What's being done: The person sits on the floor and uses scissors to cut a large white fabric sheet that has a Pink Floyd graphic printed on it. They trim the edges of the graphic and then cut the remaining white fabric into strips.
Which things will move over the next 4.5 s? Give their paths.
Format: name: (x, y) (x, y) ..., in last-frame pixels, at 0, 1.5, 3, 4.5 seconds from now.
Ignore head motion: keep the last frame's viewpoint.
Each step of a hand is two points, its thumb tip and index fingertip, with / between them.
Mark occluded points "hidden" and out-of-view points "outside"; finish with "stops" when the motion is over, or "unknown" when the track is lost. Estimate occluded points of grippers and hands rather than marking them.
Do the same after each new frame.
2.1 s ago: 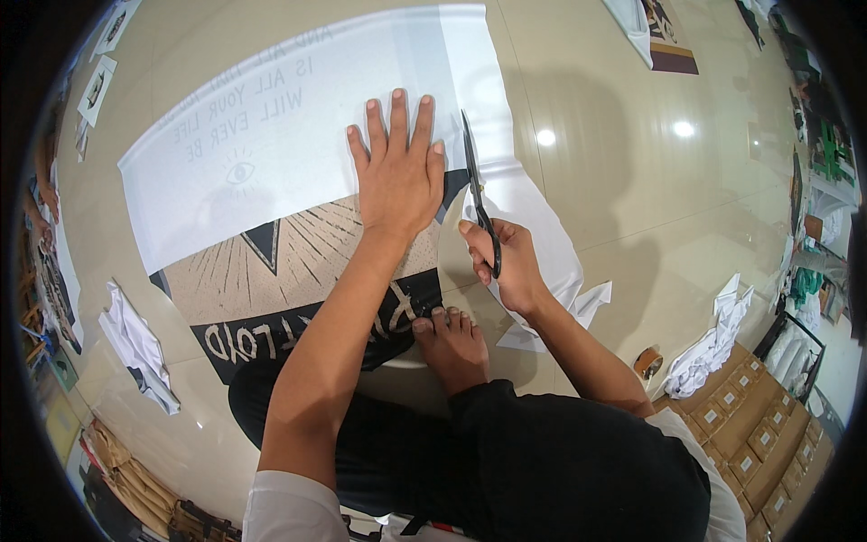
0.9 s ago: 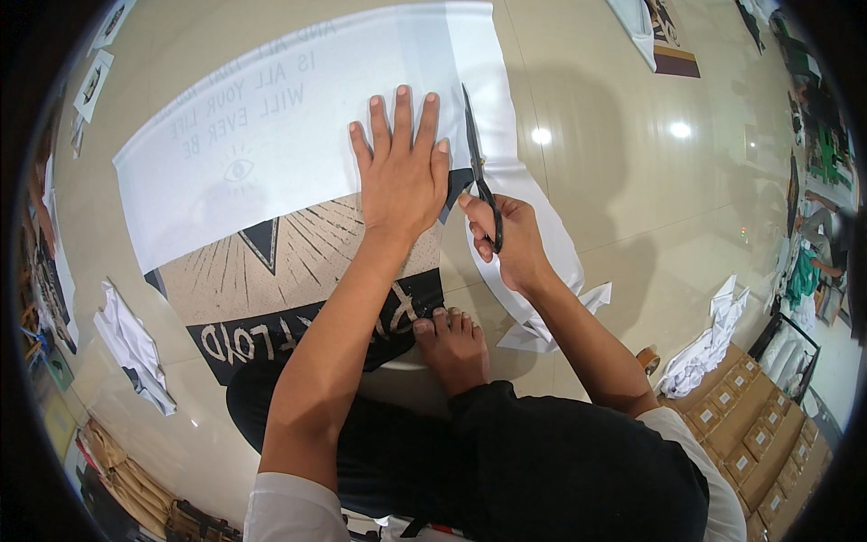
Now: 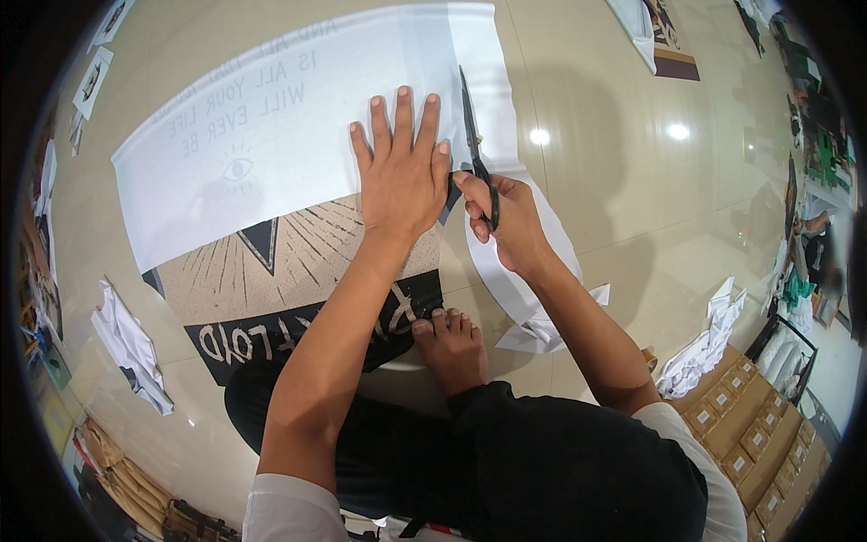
black scissors: (475, 152) (473, 129) (467, 86) (464, 60)
right hand: (459, 176)/(470, 198) (456, 152)/(470, 174) (450, 105)/(464, 130) (447, 75)/(460, 98)

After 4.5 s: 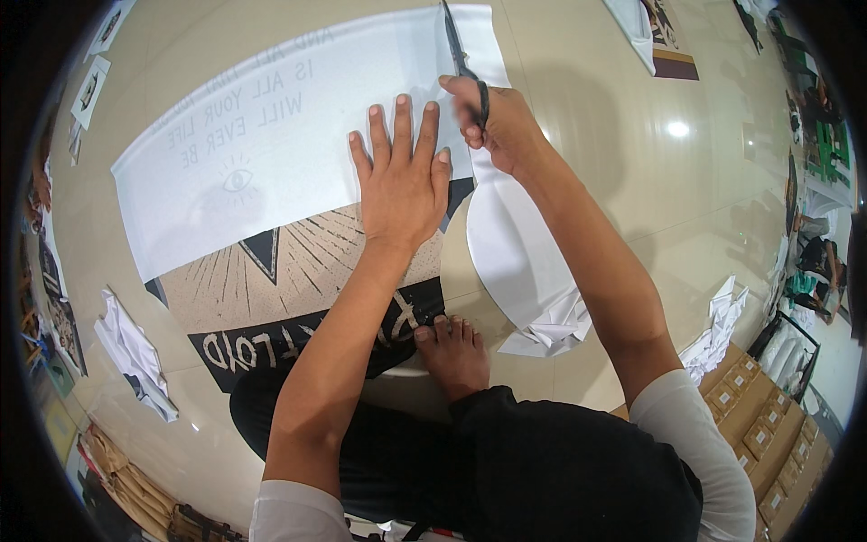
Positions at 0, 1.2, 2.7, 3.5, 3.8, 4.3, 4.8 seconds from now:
black scissors: (461, 65) (596, 275) (596, 336) (589, 331) (605, 310) (611, 281) (605, 270)
Pink Floyd printed fabric: (312, 210) (294, 200) (131, 38) (88, 122) stops
white fabric offcut strip: (518, 257) (566, 314) (571, 349) stops
white fabric with gray striped panel: (135, 355) (135, 355) (135, 355) (149, 320) (237, 209) (381, 116) (377, 115)
left hand: (439, 153)/(429, 108) (288, 250)/(233, 207) unknown
right hand: (443, 81)/(457, 104) (571, 288)/(587, 290) (436, 318)/(441, 302) (439, 315)/(442, 300) (527, 306)/(539, 297) (585, 293)/(598, 298) (588, 286)/(607, 282)

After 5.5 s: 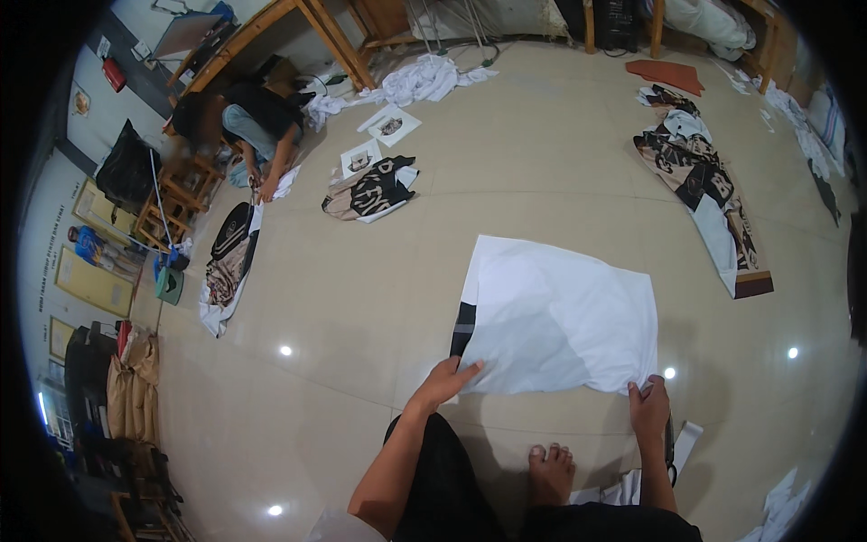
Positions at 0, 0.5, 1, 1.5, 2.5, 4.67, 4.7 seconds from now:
white fabric with gray striped panel: (558, 320) (588, 325) (565, 316) (573, 328) (602, 246) (557, 280) (557, 281)
left hand: (472, 362)/(469, 366) (439, 324)/(451, 333) (454, 315)/(465, 329) (451, 335)/(463, 346) (434, 272)/(438, 268) (454, 235)/(451, 223) (454, 234)/(451, 222)
right hand: (638, 389)/(648, 388) (694, 338)/(692, 338) (681, 325)/(681, 332) (684, 337)/(680, 338) (708, 269)/(719, 260) (639, 215)/(639, 201) (639, 215)/(639, 200)

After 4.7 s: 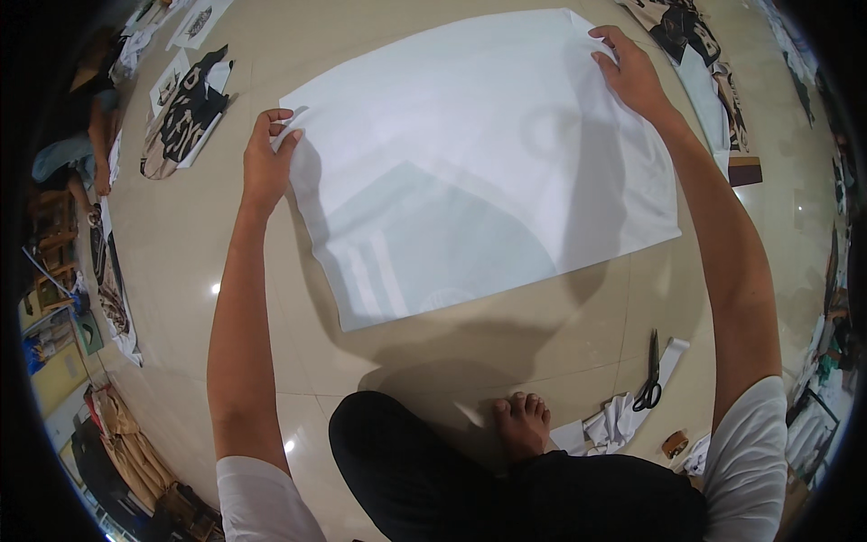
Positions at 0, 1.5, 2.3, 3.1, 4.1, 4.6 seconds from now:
left hand: (296, 132)/(288, 117) (290, 102)/(284, 91) (289, 100)/(283, 90) (382, 136)/(352, 98) (463, 188)/(427, 142) unknown
right hand: (593, 53)/(592, 33) (596, 36)/(595, 17) (595, 35)/(595, 18) (599, 74)/(605, 57) (632, 203)/(664, 183) (661, 243)/(666, 248)

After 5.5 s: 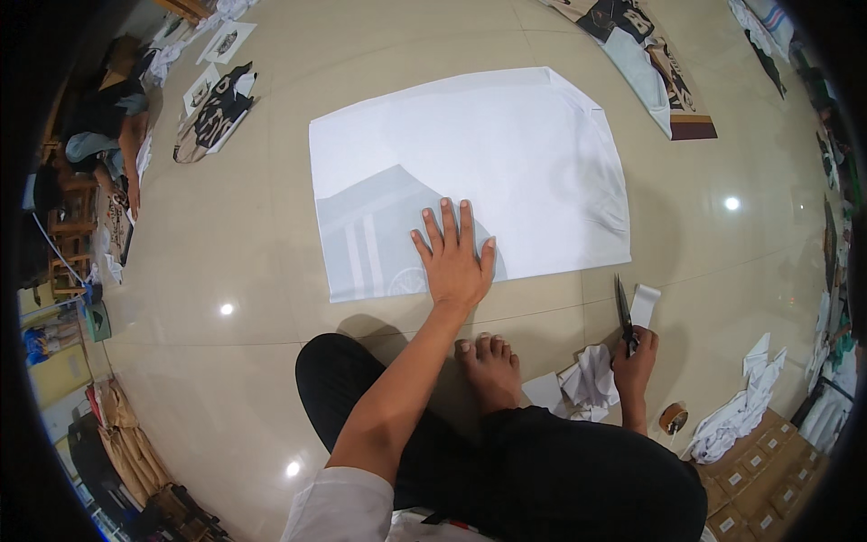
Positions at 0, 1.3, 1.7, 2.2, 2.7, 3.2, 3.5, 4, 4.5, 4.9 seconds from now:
black scissors: (626, 321) (579, 353) (518, 321) (515, 316) (515, 318) (515, 307) (514, 305) (518, 302) (517, 293) (517, 282)
right hand: (628, 340)/(637, 329) (558, 376)/(564, 383) (509, 348)/(517, 365) (506, 340)/(516, 359) (507, 344)/(516, 362) (508, 335)/(517, 351) (507, 333)/(515, 349) (512, 332)/(522, 346) (514, 322)/(526, 336) (519, 310)/(533, 324)

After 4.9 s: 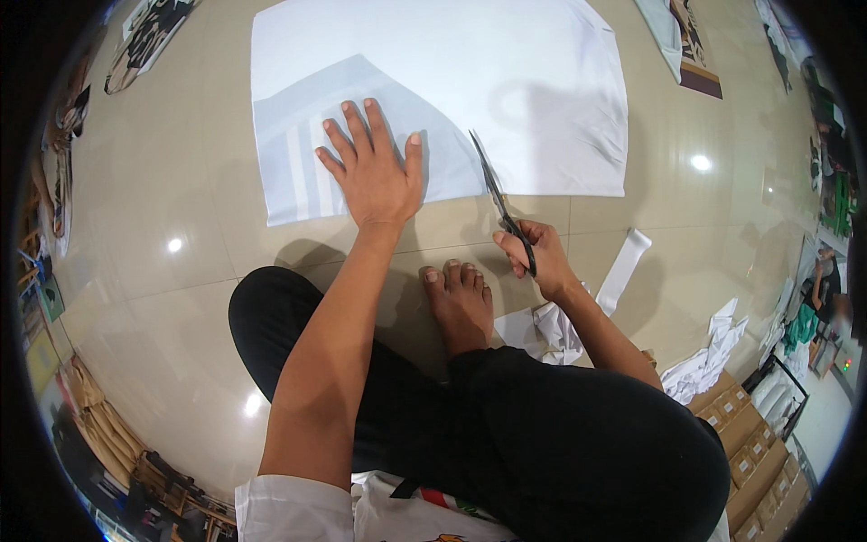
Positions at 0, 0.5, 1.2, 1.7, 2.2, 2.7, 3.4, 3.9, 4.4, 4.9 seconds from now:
black scissors: (499, 202) (502, 199) (501, 184) (497, 170) (498, 165) (494, 153) (482, 140) (468, 127) (458, 118) (452, 114)
right hand: (496, 235)/(510, 252) (501, 232)/(517, 249) (502, 217)/(514, 230) (499, 202)/(518, 218) (504, 198)/(523, 210) (502, 189)/(525, 200) (490, 176)/(516, 187) (477, 164)/(503, 172) (464, 149)/(494, 161) (456, 146)/(489, 158)

